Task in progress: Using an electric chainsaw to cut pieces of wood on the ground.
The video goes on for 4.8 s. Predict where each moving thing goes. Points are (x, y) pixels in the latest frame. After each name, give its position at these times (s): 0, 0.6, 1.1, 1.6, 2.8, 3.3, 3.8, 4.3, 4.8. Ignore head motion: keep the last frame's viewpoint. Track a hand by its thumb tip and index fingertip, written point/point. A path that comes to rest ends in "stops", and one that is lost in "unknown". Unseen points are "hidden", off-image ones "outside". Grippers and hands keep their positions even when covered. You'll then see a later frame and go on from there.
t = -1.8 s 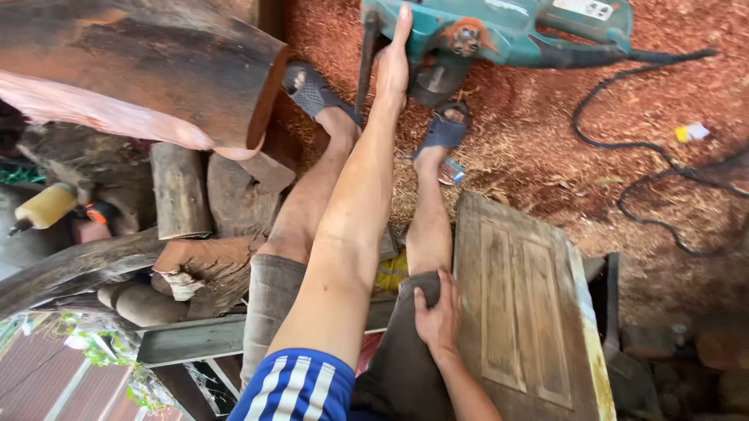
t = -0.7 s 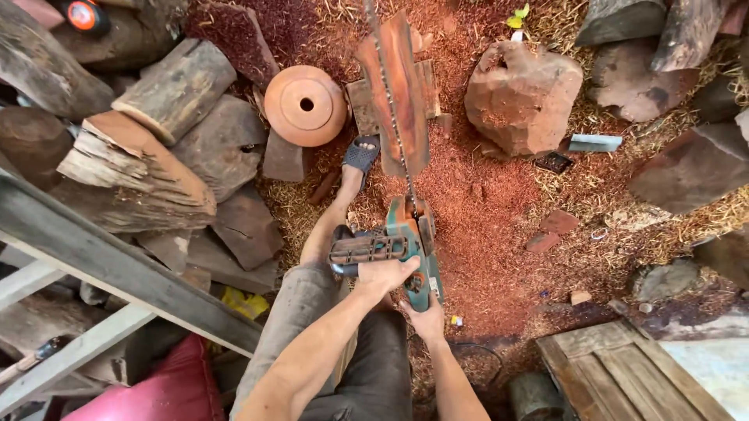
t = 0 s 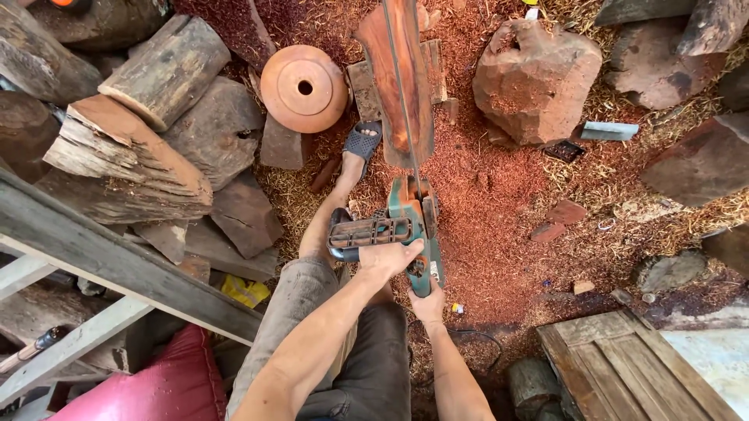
left hand: (422, 242)/(401, 251) (421, 240)/(401, 251) (422, 239)/(408, 242) (424, 242)/(404, 237) (415, 245)/(386, 246) (418, 243)/(392, 250) (418, 244)/(393, 251) (417, 242)/(385, 238) (418, 240)/(382, 241)

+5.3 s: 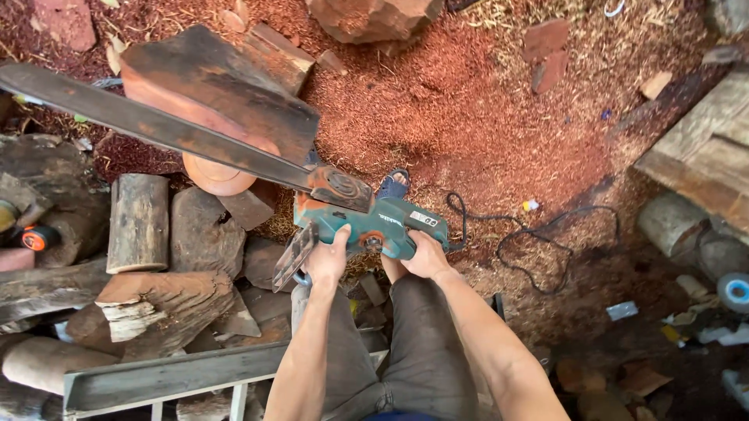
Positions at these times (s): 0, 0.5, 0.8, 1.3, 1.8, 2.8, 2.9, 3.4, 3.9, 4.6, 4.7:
teal electric chainsaw: (345, 213) (342, 205) (347, 204) (359, 207) (378, 123) (345, 100) stops
left hand: (347, 227)/(336, 232) (339, 223)/(325, 229) (347, 220)/(339, 231) (367, 223)/(344, 214) (381, 122)/(363, 137) (386, 152)/(366, 143) (401, 174)/(388, 165) (387, 173)/(381, 167) (398, 184)/(388, 173) (420, 186)/(412, 175) (421, 184)/(413, 174)
right hand: (399, 253)/(405, 237) (400, 250)/(405, 229) (405, 248)/(408, 230) (410, 256)/(412, 239) (413, 291)/(431, 270) (473, 217)/(472, 200) (469, 205)/(469, 190) (324, 116)/(323, 116) (264, 108)/(267, 109) (277, 125)/(279, 124) (277, 126)/(280, 126)

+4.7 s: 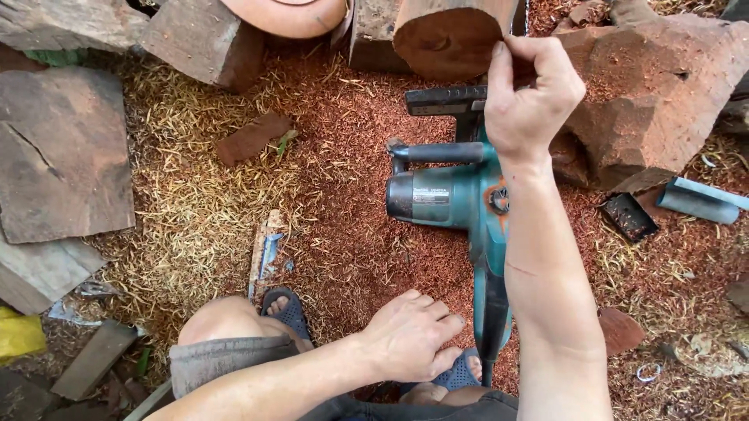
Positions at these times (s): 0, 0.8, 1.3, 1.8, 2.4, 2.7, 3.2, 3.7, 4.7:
left hand: (455, 357)/(453, 330) (459, 352)/(459, 328) (457, 350)/(458, 325) (455, 348)/(457, 320) (441, 158)/(434, 157) (444, 26)/(429, 12) (435, 37)/(423, 18) (420, 55)/(407, 67) (472, 318)/(482, 272)
right hand: (505, 40)/(509, 45) (502, 42)/(507, 51) (505, 47)/(505, 49) (499, 49)/(504, 52) (500, 59)/(508, 48) (531, 52)/(539, 27) (523, 53)/(537, 35) (604, 49)/(608, 48) outside

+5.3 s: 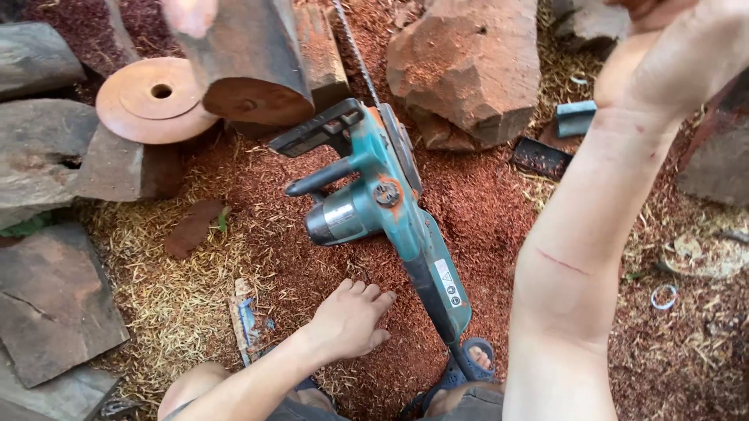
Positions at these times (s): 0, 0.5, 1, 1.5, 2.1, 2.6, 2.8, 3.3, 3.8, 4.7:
teal electric chainsaw: (380, 168) (380, 168) (380, 168) (380, 168) (380, 168) (396, 158) (384, 161) (392, 269) (265, 296) (258, 266)
left hand: (385, 338)/(389, 294) (389, 320)/(390, 279) (381, 319)/(384, 275) (384, 317)/(383, 274) (369, 187)/(325, 147) (408, 133)/(379, 162) (389, 138)/(365, 165) (392, 271)/(366, 305) (210, 332)/(182, 359) (227, 274)/(187, 290)
right hand: outside outside outside outside outside (442, 371)/(453, 352) (430, 400)/(468, 351) outside/(482, 412) outside outside

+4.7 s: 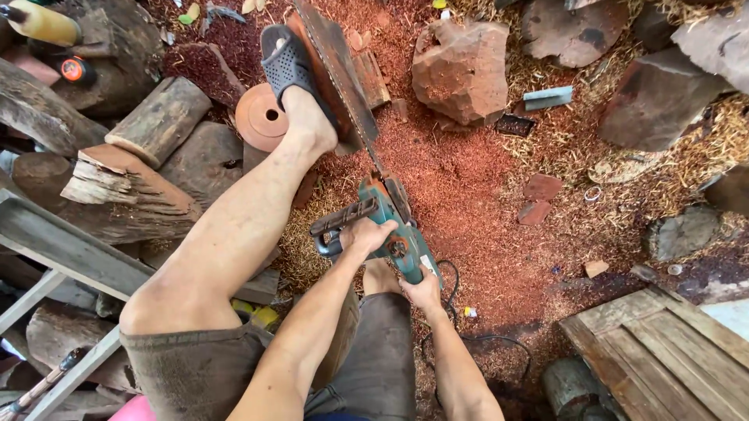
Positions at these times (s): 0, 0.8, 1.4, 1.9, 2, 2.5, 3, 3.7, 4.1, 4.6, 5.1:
teal electric chainsaw: (387, 216) (382, 202) stops
left hand: (396, 226)/(372, 229) (389, 214)/(370, 218) (390, 216)/(375, 218) (392, 213)/(379, 211) (391, 212)/(378, 213) (394, 214)/(379, 217) (392, 215)/(376, 220) (394, 214)/(377, 222) (392, 214)/(377, 231) (392, 215)/(377, 225) (391, 212)/(371, 218)
right hand: (401, 280)/(410, 270) (399, 264)/(406, 255) (400, 264)/(408, 257) (403, 265)/(409, 255) (404, 266)/(410, 256) (404, 268)/(410, 258) stops

